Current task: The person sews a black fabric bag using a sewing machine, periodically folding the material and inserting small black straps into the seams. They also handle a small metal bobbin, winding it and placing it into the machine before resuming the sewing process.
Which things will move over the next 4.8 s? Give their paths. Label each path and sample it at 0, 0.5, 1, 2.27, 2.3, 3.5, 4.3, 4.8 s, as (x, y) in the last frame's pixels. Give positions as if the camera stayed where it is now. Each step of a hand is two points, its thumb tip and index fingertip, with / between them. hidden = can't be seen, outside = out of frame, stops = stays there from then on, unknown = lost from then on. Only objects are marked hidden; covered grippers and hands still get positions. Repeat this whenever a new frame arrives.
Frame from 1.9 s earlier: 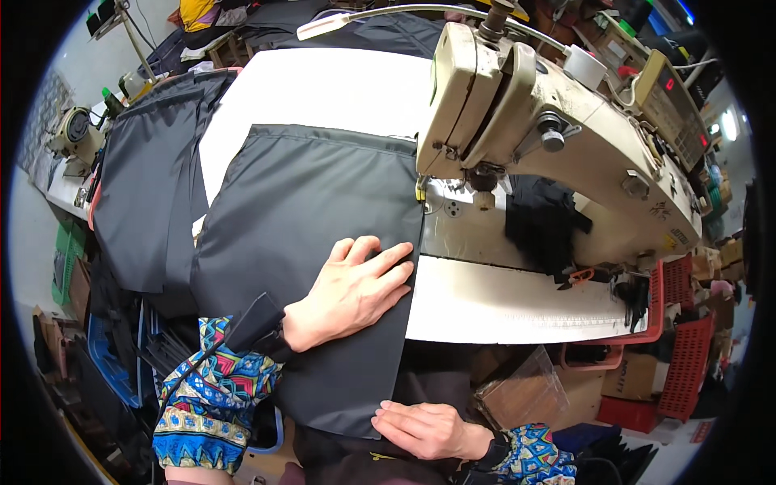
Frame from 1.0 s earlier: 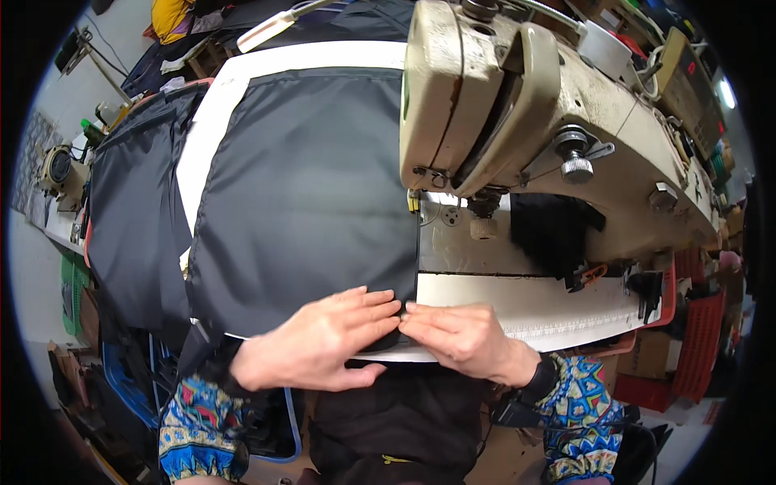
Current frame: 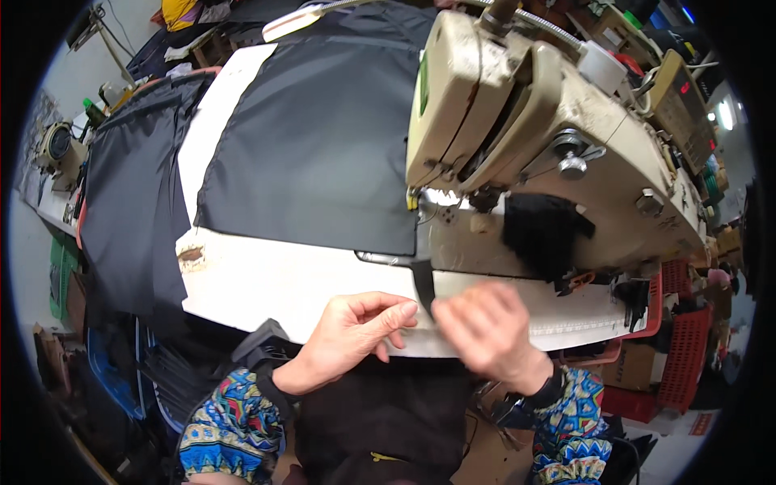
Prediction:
black fabric bag panel: (318, 152) (318, 152) (318, 152) (319, 143) (321, 144) (310, 114) (351, 63) (351, 63)
black fabric bag panel: hidden hidden hidden hidden hidden hidden (129, 194) (172, 250)
small black strap: (423, 284) (404, 352) (400, 350) hidden hidden hidden hidden hidden
left hand: (408, 306)/(415, 312) (387, 363)/(395, 357) (385, 361)/(388, 353) (377, 245)/(393, 229) (376, 245)/(392, 231) (391, 205)/(403, 190) (300, 154)/(303, 138) (295, 300)/(286, 298)
right hand: (451, 323)/(444, 307) (413, 367)/(419, 353) (415, 352)/(414, 344) (434, 263)/(416, 238) (433, 263)/(417, 239) (618, 301)/(622, 278) (561, 318)/(555, 299) (371, 349)/(360, 318)

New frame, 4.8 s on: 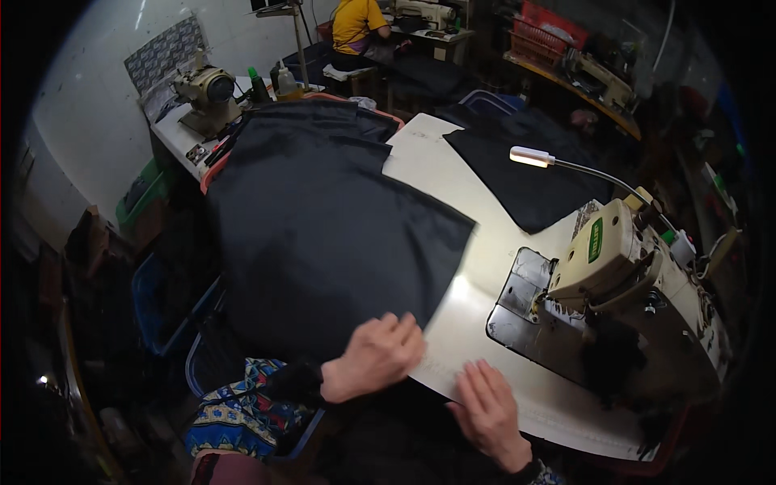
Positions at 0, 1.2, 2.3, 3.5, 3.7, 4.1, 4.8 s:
black fabric bag panel: (346, 261) (415, 301) (478, 327) hidden hidden hidden hidden
black fabric bag panel: hidden (314, 167) (373, 321) (420, 337) (425, 340) (426, 339) (430, 320)
left hand: (412, 344)/(405, 340) (279, 158)/(283, 156) (464, 281)/(465, 268) (499, 337)/(503, 331) (505, 338)/(504, 333) (502, 337)/(505, 329) (515, 299)/(512, 295)
right hand: (452, 404)/(459, 377) (452, 394)/(450, 384) (448, 402)/(435, 373) (444, 445)/(446, 435) (489, 418)/(491, 401) (502, 394)/(507, 362) (530, 366)/(519, 335)

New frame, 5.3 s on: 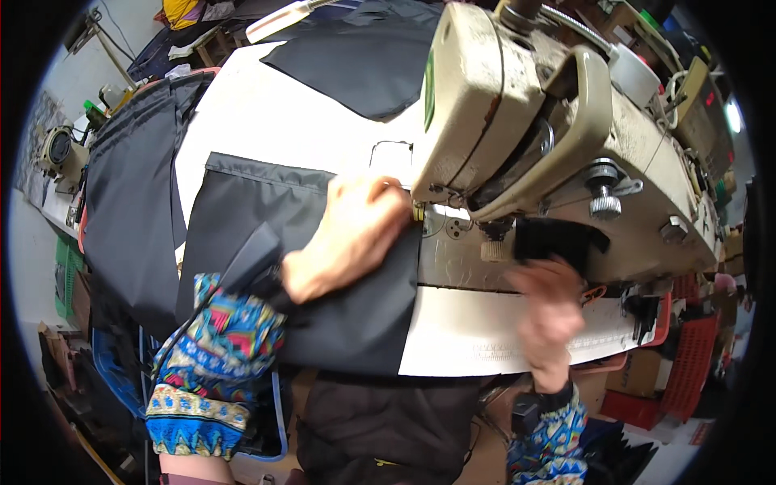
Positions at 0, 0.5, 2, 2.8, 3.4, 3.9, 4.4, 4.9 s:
black fabric bag panel: (303, 261) (321, 256) (313, 333) (314, 254) (328, 213) (330, 175) (327, 161) (333, 169)
small black strap: hidden hidden hidden hidden hidden hidden (479, 272) (404, 373)
left hand: (400, 222)/(406, 206) (422, 275)/(444, 250) (370, 467)/(368, 448) (411, 310)/(419, 286) (370, 351)/(398, 326) (385, 274)/(401, 261) (386, 281)/(408, 261) (388, 380)/(392, 370)
right hand: (530, 297)/(514, 275) (626, 328)/(631, 305) (394, 463)/(383, 457) (404, 418)/(397, 409) (424, 350)/(416, 333) (452, 342)/(453, 327) (471, 308)/(485, 285) (421, 397)/(406, 384)

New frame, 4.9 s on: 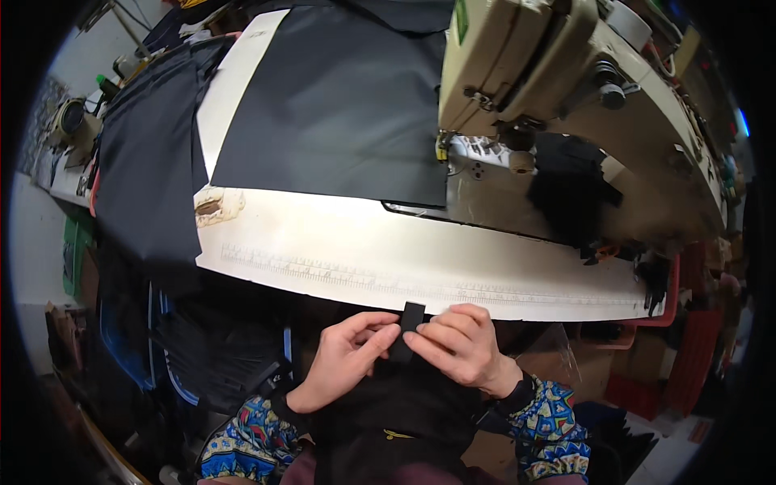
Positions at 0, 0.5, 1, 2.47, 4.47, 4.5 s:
black fabric bag panel: (337, 115) (337, 115) (337, 115) (324, 87) outside outside
black fabric bag panel: (148, 170) (148, 170) (148, 170) (148, 170) (268, 250) (258, 252)
small black strap: (410, 324) (419, 329) (395, 292) hidden hidden hidden
left hand: (394, 333)/(397, 323) (401, 340)/(409, 331) (380, 302)/(386, 298) (425, 193)/(434, 182) (157, 321)/(184, 294) (156, 323)/(181, 297)
right hand: (429, 350)/(414, 334) (423, 344)/(429, 337) (440, 293)/(442, 277) (611, 259)/(608, 238) (312, 240)/(283, 245) (316, 232)/(284, 236)

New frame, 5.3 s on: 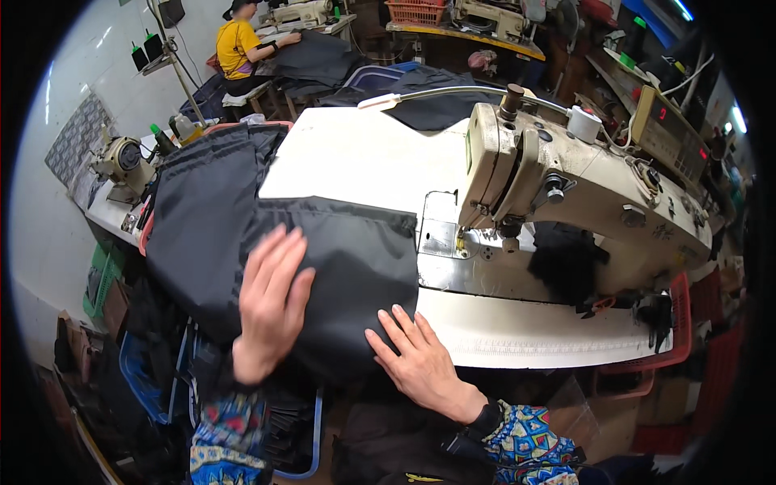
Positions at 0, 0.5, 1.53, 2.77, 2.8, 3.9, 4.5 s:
black fabric bag panel: (330, 281) (337, 302) (372, 298) (374, 293) (375, 293) (362, 274) (371, 286)
left hand: (300, 271)/(302, 243) (397, 267)/(380, 240) (440, 277)/(441, 269) (447, 278)/(444, 269) (448, 277)/(445, 269) (435, 289)/(455, 268) (429, 379)/(442, 342)
right hand: (380, 359)/(372, 332) (393, 385)/(375, 357) (468, 332)/(454, 302) (479, 324)/(465, 299) (482, 323)/(465, 300) (628, 324)/(630, 303) (429, 394)/(431, 383)

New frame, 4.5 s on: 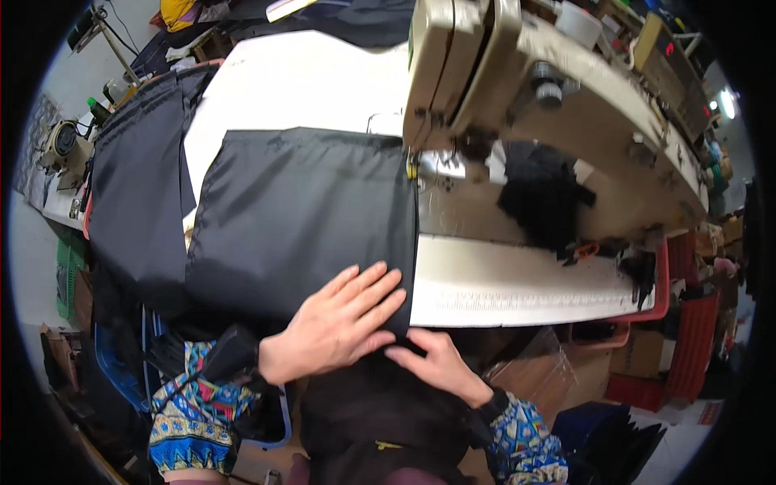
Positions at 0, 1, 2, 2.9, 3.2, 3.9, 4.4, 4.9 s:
black fabric bag panel: (306, 230) (292, 284) (290, 182) (307, 127) (308, 127) (305, 136) stops
small black strap: hidden hidden hidden hidden (467, 223) (388, 298) (382, 341) (387, 348)
left hand: (387, 337)/(398, 292) (392, 376)/(397, 343) (393, 239)/(397, 211) (364, 217)/(385, 206) (370, 253)/(387, 229) (361, 318)/(379, 287) (370, 334)/(375, 326) (372, 339)/(380, 332)
right hand: (389, 352)/(391, 339) (394, 435)/(381, 426) (399, 338)/(392, 323) (475, 236)/(483, 218) (455, 270)/(466, 252) (441, 327)/(478, 267) (407, 360)/(391, 353) (411, 369)/(393, 361)

